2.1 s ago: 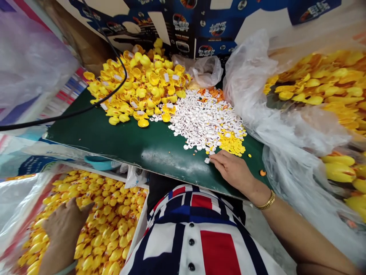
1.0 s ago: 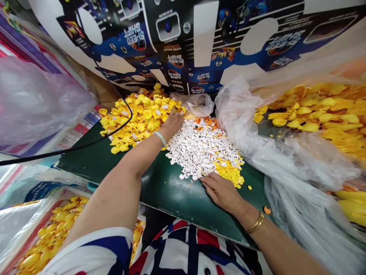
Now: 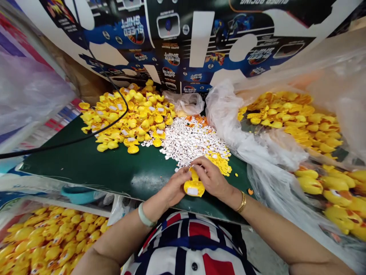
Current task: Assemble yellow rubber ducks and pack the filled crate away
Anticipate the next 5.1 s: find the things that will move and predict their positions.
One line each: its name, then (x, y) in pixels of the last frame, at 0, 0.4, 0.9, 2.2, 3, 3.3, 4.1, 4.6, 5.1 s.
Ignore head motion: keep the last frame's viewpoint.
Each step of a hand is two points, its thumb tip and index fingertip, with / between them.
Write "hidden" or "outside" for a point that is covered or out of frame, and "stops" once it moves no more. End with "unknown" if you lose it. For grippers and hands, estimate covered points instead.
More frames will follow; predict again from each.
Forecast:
yellow duck half shell with white patch: (194, 184) (174, 167) (173, 167) (183, 191) (178, 195) (179, 194) (182, 194) (184, 193) (186, 199)
orange duck beak: hidden hidden (194, 135) (187, 174) (190, 184) (189, 180) (191, 183) (193, 184) (193, 180)
small white duck eye: (192, 166) hidden hidden (194, 177) (195, 182) (197, 180) (196, 183) (197, 184) (197, 178)
left hand: (193, 175)/(196, 171) (179, 157)/(179, 153) (178, 154)/(180, 156) (190, 177)/(191, 171) (190, 189)/(191, 183) (190, 183)/(190, 176) (193, 187)/(192, 179) (194, 190)/(194, 181) (195, 183)/(194, 182)
right hand: (195, 167)/(191, 168) (203, 123)/(201, 126) (195, 132)/(194, 135) (191, 179)/(190, 176) (194, 183)/(191, 184) (196, 180)/(195, 179) (196, 184)/(195, 182) (197, 184)/(195, 183) (194, 189)/(192, 172)

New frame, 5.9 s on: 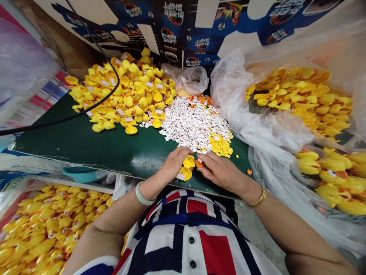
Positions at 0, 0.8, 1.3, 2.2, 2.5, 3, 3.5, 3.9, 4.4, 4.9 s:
yellow duck half shell with white patch: (186, 168) (186, 168) (188, 169) (181, 159) (194, 153) (194, 154) (189, 145) (179, 131) (176, 128) (175, 129)
orange duck beak: (198, 163) (197, 162) (197, 161) (192, 153) (203, 146) (200, 147) (196, 138) (186, 122) (183, 119) (181, 119)
large clear plastic bag of duck shells: (286, 128) (286, 128) (286, 128) (286, 128) (286, 128) (286, 128) (286, 128) (286, 128) (289, 115) (296, 111)
left hand: (190, 148)/(192, 154) (190, 154)/(192, 153) (191, 156)/(193, 156) (185, 145)/(193, 143) (195, 137)/(201, 138) (195, 139)/(197, 139) (187, 131)/(192, 134) (178, 115)/(184, 117) (173, 114)/(180, 115) (173, 114)/(180, 115)
right hand: (199, 168)/(195, 159) (197, 166)/(193, 153) (196, 165)/(193, 154) (232, 159)/(229, 157) (228, 155)/(226, 157) (200, 169)/(195, 164) (201, 162)/(194, 153) (205, 103)/(202, 101) (213, 88)/(210, 87) (231, 70)/(228, 75)

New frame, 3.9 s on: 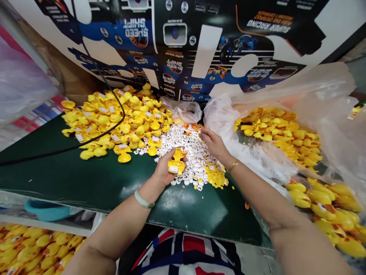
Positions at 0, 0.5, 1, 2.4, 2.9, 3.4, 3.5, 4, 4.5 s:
large clear plastic bag of duck shells: (277, 157) (279, 152) (287, 150) (296, 154) (296, 155) (295, 156) (294, 154) (286, 156) (286, 156)
right hand: (201, 135)/(198, 132) (207, 119)/(204, 117) (221, 106)/(219, 109) (218, 123)/(223, 114) unknown

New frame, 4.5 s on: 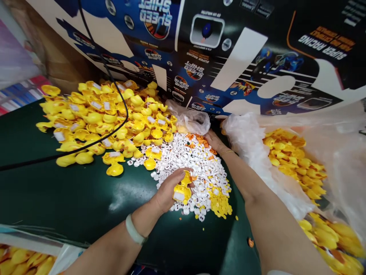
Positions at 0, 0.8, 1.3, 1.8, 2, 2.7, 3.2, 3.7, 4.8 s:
yellow duck half shell with white patch: (183, 189) (191, 201) (191, 207) (192, 209) (191, 209) (192, 213) (180, 221) (186, 249) (142, 192)
orange duck beak: (192, 180) (203, 197) (205, 205) (206, 207) (205, 206) (205, 212) (195, 214) (197, 248) hidden
pile of white duck eyes: (191, 170) (181, 177) (172, 179) (169, 183) (168, 182) (173, 178) (171, 190) (171, 185) (182, 175)
pile of orange duck beaks: (200, 142) (180, 150) (171, 160) (165, 164) (163, 167) (163, 165) (163, 165) (163, 165) (166, 152)
pile of small yellow discs: (220, 203) (220, 203) (220, 203) (220, 203) (220, 203) (220, 203) (220, 203) (221, 212) (220, 211)
left hand: (185, 171)/(191, 170) (198, 189)/(204, 187) (201, 198)/(208, 195) (203, 199)/(209, 197) (202, 200)/(208, 196) (205, 205)/(209, 201) (189, 210)/(194, 198) (198, 235)/(196, 220) (142, 180)/(148, 172)
right hand: (204, 133)/(201, 129) (176, 148)/(177, 134) (177, 139)/(174, 136) (156, 148)/(156, 136) (161, 156)/(155, 150) (212, 155)/(208, 149) (194, 173)/(184, 160) (208, 183)/(202, 168) (160, 208)/(162, 183)

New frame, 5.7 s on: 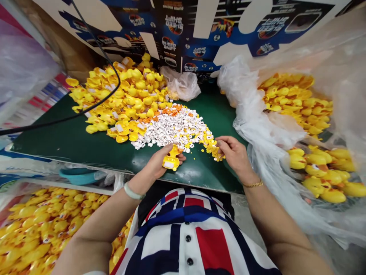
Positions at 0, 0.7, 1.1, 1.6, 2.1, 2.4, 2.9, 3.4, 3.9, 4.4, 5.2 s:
yellow duck half shell with white patch: (172, 159) (168, 140) (168, 138) (166, 140) (169, 142) (170, 142) (172, 141) (172, 139) (172, 140) (180, 151) (193, 157)
orange duck beak: hidden hidden hidden hidden (177, 134) (178, 134) (178, 133) (179, 133) (179, 133) (186, 143) hidden
matching yellow duck half shell: hidden hidden hidden hidden hidden hidden hidden (253, 95) (264, 96) (213, 165) (202, 154)
large clear plastic bag of duck shells: (286, 131) (286, 131) (286, 131) (286, 131) (292, 132) (289, 128) (285, 128) (279, 128) stops
left hand: (171, 143)/(176, 143) (166, 127)/(174, 127) (166, 125)/(173, 128) (168, 128)/(172, 128) (171, 129)/(175, 129) (172, 131)/(175, 130) (175, 130)/(176, 129) (175, 128)/(177, 129) (174, 128)/(177, 129) (178, 137)/(184, 137) (185, 137)/(202, 143)
right hand: (218, 141)/(214, 140) (202, 151)/(202, 154) (198, 157)/(198, 158) (207, 153)/(204, 148) (242, 134)/(242, 124) (237, 128)/(234, 120) (227, 92)/(230, 86) (247, 96)/(248, 96) (265, 99)/(260, 103) (213, 175)/(214, 172) (199, 171)/(193, 149)

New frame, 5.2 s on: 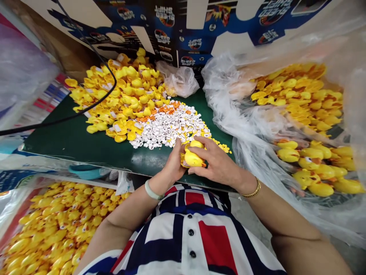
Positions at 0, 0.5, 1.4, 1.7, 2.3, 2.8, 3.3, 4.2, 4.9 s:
yellow duck half shell with white patch: (186, 157) (186, 159) (188, 161) (180, 156) (176, 156) (159, 175) hidden hidden hidden
orange duck beak: hidden hidden hidden (179, 143) (168, 145) hidden hidden hidden hidden
matching yellow duck half shell: (194, 155) (189, 157) (191, 157) (179, 153) (177, 156) (160, 175) hidden hidden hidden
yellow duck half shell with white patch: hidden hidden hidden hidden hidden hidden hidden (114, 125) (163, 143)
left hand: (179, 137)/(197, 143) (178, 139)/(194, 145) (192, 167)/(190, 148) (181, 157)/(177, 141) (177, 144)/(175, 142) (157, 160)/(159, 160) (79, 189)/(68, 187) (126, 127)/(115, 116) (156, 139)/(159, 131)
right hand: (190, 171)/(186, 149) (187, 170)/(181, 158) (187, 165)/(187, 154) (183, 168)/(186, 146) (174, 167)/(181, 152) (163, 190)/(159, 168) (181, 151)/(186, 150) (192, 135)/(191, 139) (190, 112)/(189, 113)

